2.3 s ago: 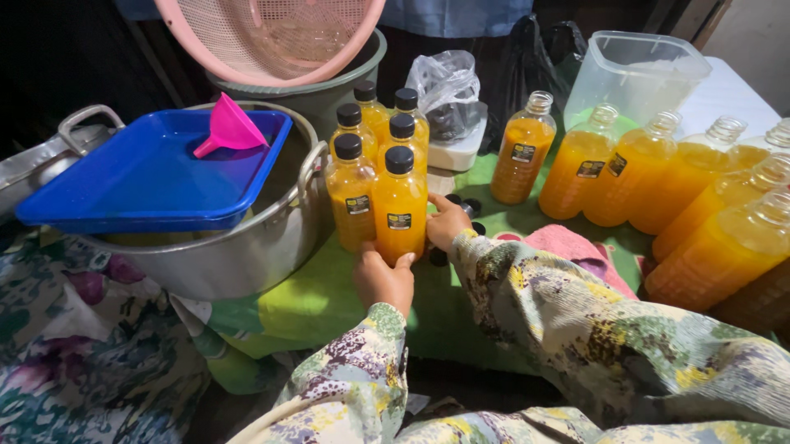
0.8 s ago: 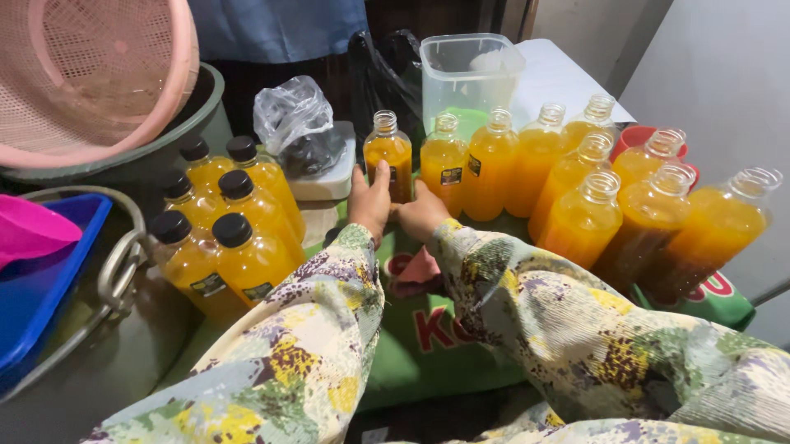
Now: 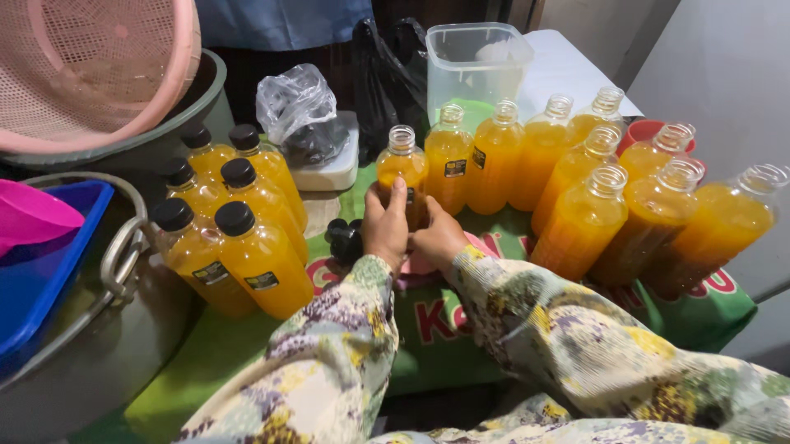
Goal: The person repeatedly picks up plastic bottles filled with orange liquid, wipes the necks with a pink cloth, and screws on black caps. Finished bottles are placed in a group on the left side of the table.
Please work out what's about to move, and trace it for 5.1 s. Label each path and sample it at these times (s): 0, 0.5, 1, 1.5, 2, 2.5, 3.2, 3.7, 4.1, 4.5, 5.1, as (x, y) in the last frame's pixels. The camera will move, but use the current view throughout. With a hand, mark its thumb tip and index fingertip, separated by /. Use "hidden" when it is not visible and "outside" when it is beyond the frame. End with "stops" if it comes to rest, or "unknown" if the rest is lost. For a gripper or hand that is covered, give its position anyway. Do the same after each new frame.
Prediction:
plastic bottle of orange liquid: (402, 180) (404, 314) (417, 420) outside stops
pink cloth: (475, 250) (475, 250) (475, 250) (473, 318) (488, 318) (490, 328) (526, 353) (500, 430) (507, 429) (497, 429) (509, 411)
black bottle cap: hidden hidden hidden hidden hidden hidden (444, 409) (459, 397) (476, 401) (471, 404) hidden
left hand: (397, 181)/(391, 178) (395, 286)/(394, 270) (402, 339)/(397, 312) (361, 353)/(358, 337) (368, 329)/(371, 298) (357, 333)/(357, 299) (427, 383)/(435, 380) (445, 369)/(459, 359) (462, 379)/(474, 369) (459, 384)/(466, 376) (465, 378)/(481, 382)
right hand: (401, 236)/(408, 203) (413, 354)/(414, 290) (431, 397)/(433, 321) (493, 366)/(482, 325) (508, 365)/(521, 324) (508, 357)/(525, 330) (537, 338)/(547, 299) outside/(470, 387) outside/(474, 361) (477, 443)/(459, 363) (516, 413)/(497, 360)

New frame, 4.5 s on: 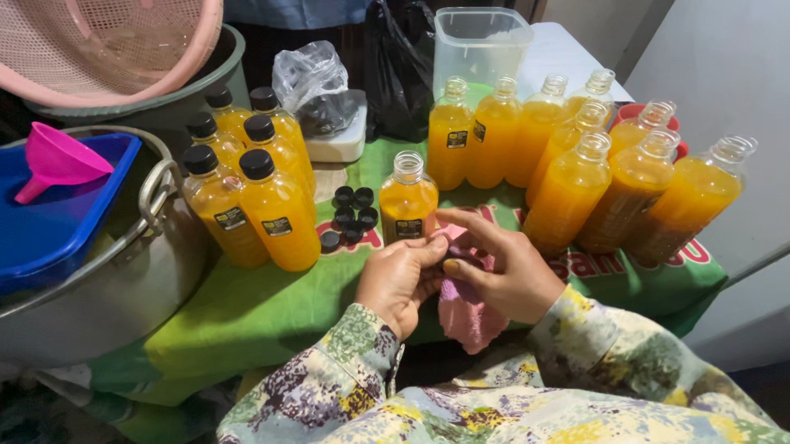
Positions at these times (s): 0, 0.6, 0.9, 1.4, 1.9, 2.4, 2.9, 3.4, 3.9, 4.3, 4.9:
pink cloth: (469, 296) (478, 280) (485, 286) (480, 281) (479, 282) (495, 285) (476, 278) (467, 273) (472, 280) stops
black bottle cap: (447, 257) hidden hidden hidden (444, 247) (470, 260) (475, 254) (481, 247) (488, 240) (477, 238) (462, 231)
left hand: (438, 240)/(444, 239) (444, 247)/(457, 251) (448, 254)/(468, 249) (466, 255)/(480, 258) (445, 248)/(460, 242) (456, 244)/(474, 238) (449, 237)/(465, 228) (472, 237)/(477, 236) (466, 229)/(471, 233) (461, 225)/(466, 231) (452, 215)/(463, 217)
right hand: (449, 271)/(438, 216) (477, 240)/(465, 206) (457, 259)/(441, 236) (472, 234)/(461, 226) (463, 267)/(452, 225) (481, 234)/(465, 217) (457, 266)/(464, 241) (483, 242)/(468, 218) (482, 261)/(472, 232) (485, 264)/(479, 234) (472, 258)/(476, 229)

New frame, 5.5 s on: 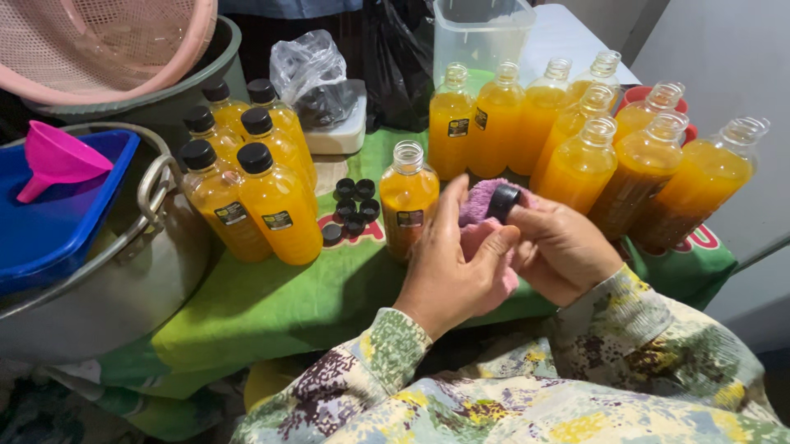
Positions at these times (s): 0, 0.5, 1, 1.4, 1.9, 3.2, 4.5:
pink cloth: (484, 234) (473, 264) (466, 282) (451, 296) (474, 261) (461, 218) (461, 218)
black bottle cap: (502, 202) (505, 206) (494, 231) (483, 253) (510, 204) (444, 141) (412, 146)
left hand: (508, 237)/(472, 188) (439, 200)/(479, 203) (462, 199)/(477, 208) (468, 225)/(481, 237) (484, 204)/(481, 201) (424, 197)/(377, 151) (427, 197)/(396, 159)
right hand: (506, 210)/(486, 193) (507, 212)/(503, 195) (480, 229)/(482, 223) (475, 239)/(478, 225) (507, 201)/(504, 202) (452, 150)/(448, 127) (392, 165)/(414, 141)

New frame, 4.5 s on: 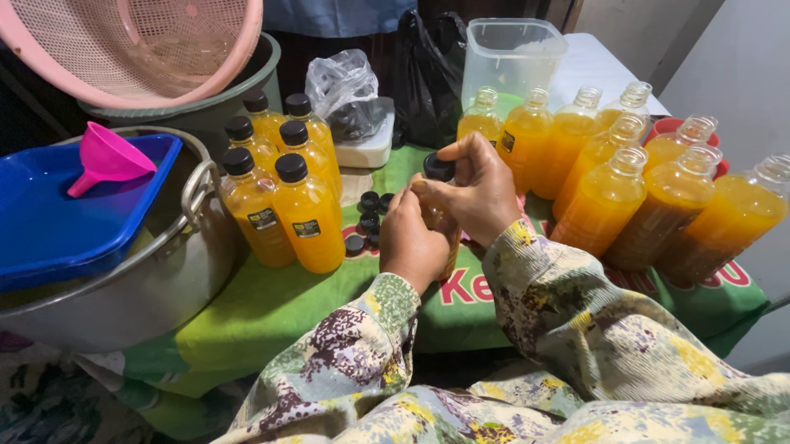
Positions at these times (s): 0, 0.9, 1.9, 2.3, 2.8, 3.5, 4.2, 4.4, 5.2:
plastic bottle of orange liquid: (438, 222) (440, 219) (436, 221) (440, 220) (435, 221) (379, 239) (368, 241) (372, 225) (363, 147)
black bottle cap: (439, 165) (440, 161) (434, 170) (440, 170) (437, 167) (374, 190) (361, 190) (365, 176) (358, 100)
bunch of black bottle caps: (369, 220) (369, 220) (369, 220) (369, 220) (369, 220) (415, 232) (384, 208) (411, 230) (427, 191)
left hand: (451, 215)/(423, 177) (455, 215)/(425, 177) (448, 219)/(423, 186) (444, 222)/(416, 176) (426, 292)/(384, 235) (400, 283)/(359, 245) (386, 283)/(345, 253) (392, 266)/(342, 234) (389, 180)/(339, 158)
right hand: (420, 183)/(442, 161) (433, 174)/(444, 154) (418, 183)/(448, 166) (440, 181)/(444, 148) (433, 257)/(444, 201) (405, 244)/(395, 218) (386, 244)/(382, 213) (408, 254)/(412, 230) (411, 244)/(418, 220)

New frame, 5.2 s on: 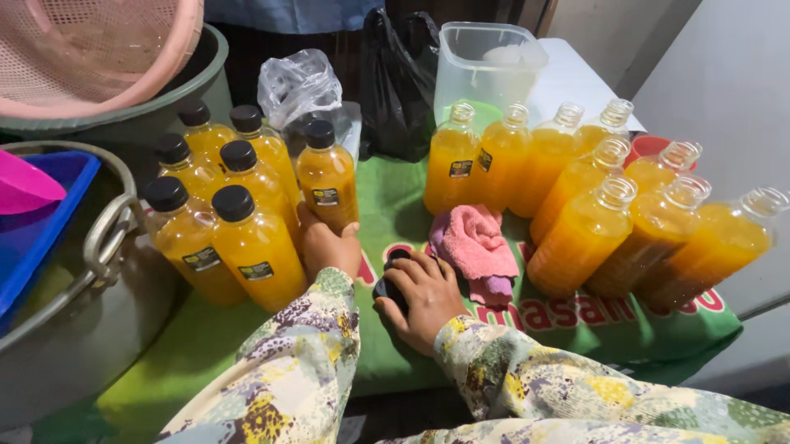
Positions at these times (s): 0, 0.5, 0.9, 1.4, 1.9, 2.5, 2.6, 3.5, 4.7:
plastic bottle of orange liquid: (452, 163) (452, 163) (452, 163) (452, 163) (452, 163) (459, 192) (458, 194) (409, 305) (393, 297)
bunch of black bottle caps: (394, 274) (400, 273) (395, 266) (401, 267) (409, 303) (434, 334) stops
left hand: (355, 224)/(298, 200) (373, 252)/(356, 234) (368, 246)/(351, 219) (369, 252)/(347, 228) (392, 309)/(374, 280) (399, 327)/(381, 297) (399, 327)/(382, 297) (431, 372)/(359, 291) (441, 321)/(457, 328)
right hand: (381, 302)/(388, 273) (387, 304)/(390, 270) (384, 302)/(390, 272) (388, 292)/(396, 264) (421, 277)/(429, 250) (451, 150)/(480, 114) (451, 155)/(476, 120) (403, 264)/(414, 211) (458, 345)/(463, 338)

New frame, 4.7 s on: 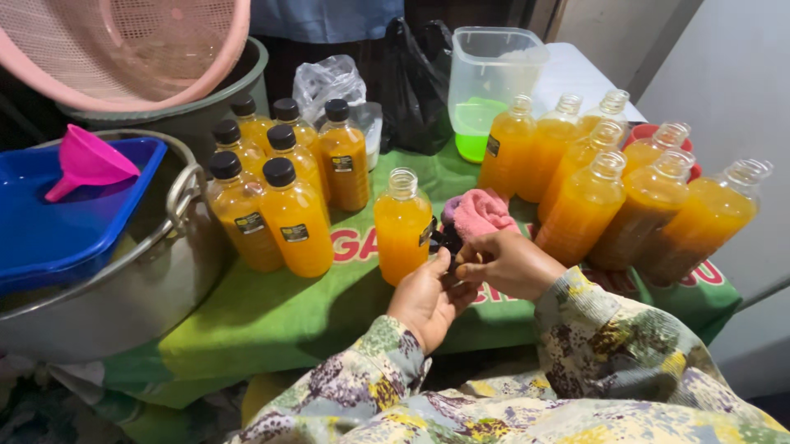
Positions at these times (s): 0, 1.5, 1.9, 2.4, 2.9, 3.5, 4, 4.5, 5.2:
pink cloth: (481, 217) (476, 263) (481, 262) (477, 261) (476, 266) (510, 232) (507, 242) stops
black bottle cap: (452, 263) (456, 244) (468, 255) (447, 256) (446, 249) (473, 254) (474, 229) (466, 182) (413, 174)
left hand: (447, 255)/(462, 262) (454, 236)/(465, 242) (461, 249)/(469, 248) (470, 261)/(474, 253) (462, 252)/(475, 254) (457, 247)/(462, 248) (470, 240)/(476, 234) (423, 219)/(387, 187) (434, 216)/(391, 185)
right hand: (462, 273)/(467, 270) (472, 283)/(465, 249) (475, 271)/(475, 262) (480, 256)/(464, 249) (485, 258)/(472, 245) (512, 203)/(506, 177) (495, 230)/(484, 221) (486, 176)/(471, 163) (421, 187)/(405, 162)

